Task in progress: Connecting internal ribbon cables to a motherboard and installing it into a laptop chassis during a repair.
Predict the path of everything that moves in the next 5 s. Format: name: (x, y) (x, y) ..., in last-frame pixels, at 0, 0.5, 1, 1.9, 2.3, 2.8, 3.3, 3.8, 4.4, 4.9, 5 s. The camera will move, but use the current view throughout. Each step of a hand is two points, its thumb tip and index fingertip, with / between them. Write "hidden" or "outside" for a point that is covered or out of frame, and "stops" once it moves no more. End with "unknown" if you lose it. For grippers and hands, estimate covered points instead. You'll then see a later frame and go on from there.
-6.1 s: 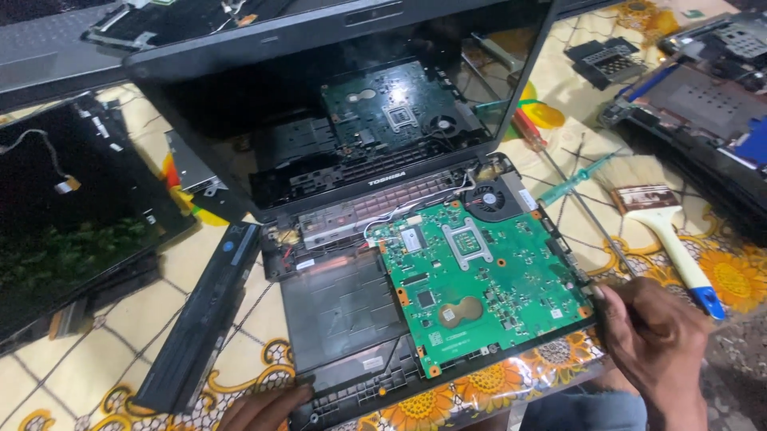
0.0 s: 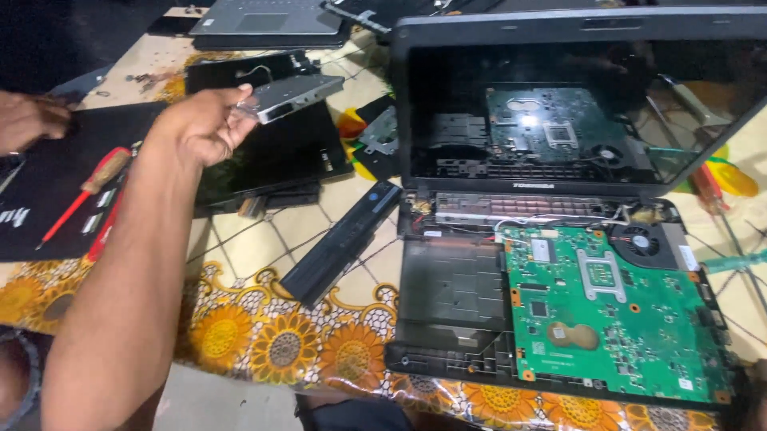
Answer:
silver laptop optical drive: (291, 96) (329, 152) (383, 201) (408, 262) (406, 265) (424, 269) (466, 241) (474, 309) (412, 275) (413, 285) (417, 285)
left hand: (247, 90)/(252, 104) (277, 141)/(284, 148) (324, 192)/(341, 180) (347, 266)/(357, 255) (350, 260)/(373, 257) (369, 261)/(378, 257) (405, 271)/(404, 231) (401, 298)/(404, 270) (361, 278)/(377, 248) (370, 274)/(380, 245) (373, 276)/(365, 247)

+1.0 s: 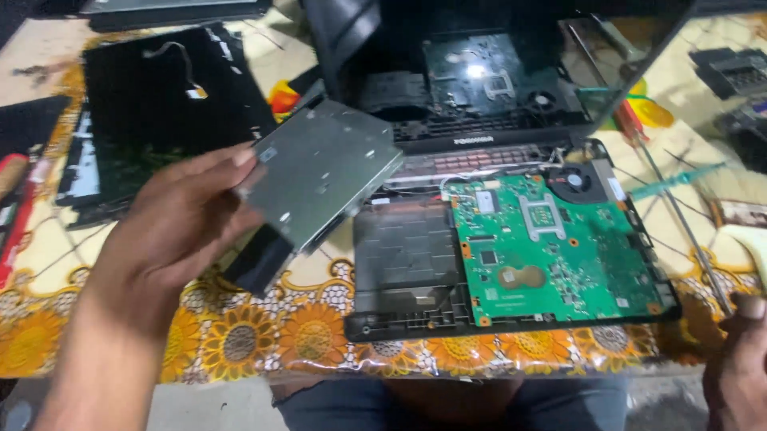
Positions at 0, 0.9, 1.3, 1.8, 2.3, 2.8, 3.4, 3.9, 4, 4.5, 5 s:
silver laptop optical drive: (321, 170) (358, 231) (357, 234) (375, 235) (410, 199) (421, 262) (362, 242) (367, 253) (372, 253) (387, 252) (390, 251)
left hand: (252, 167)/(272, 153) (296, 245)/(305, 232) (298, 238)/(323, 231) (318, 236)/(326, 230) (351, 237)/(347, 199) (348, 264)/(342, 232) (309, 252)/(323, 221) (320, 249)/(328, 218) (324, 249)/(313, 223) (345, 246)/(344, 221) (346, 245)/(340, 222)
right hand: (760, 304)/(723, 304) (657, 295)/(650, 289) (640, 286)/(634, 290) (629, 292)/(628, 286) (493, 287)/(512, 221) (471, 281)/(480, 242) (468, 291)/(476, 237) (586, 291)/(606, 252) (589, 289)/(610, 253) (588, 287)/(605, 255) (585, 286)/(599, 253)

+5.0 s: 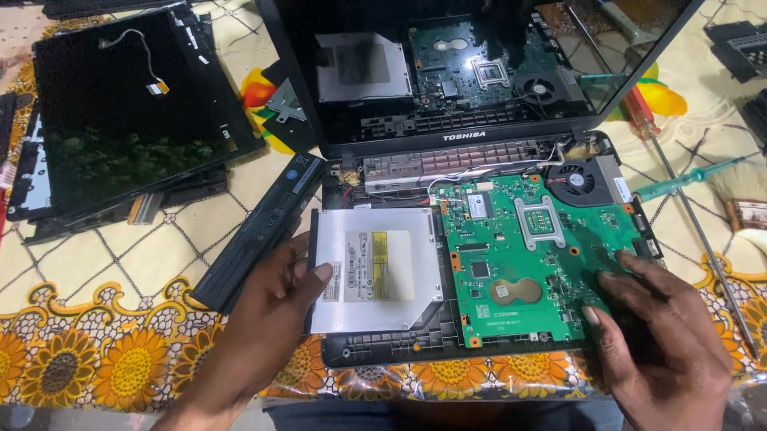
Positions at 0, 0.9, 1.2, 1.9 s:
left hand: (325, 267)/(321, 235) (345, 274)/(341, 236) (344, 276)/(344, 235) (351, 277)/(352, 248)

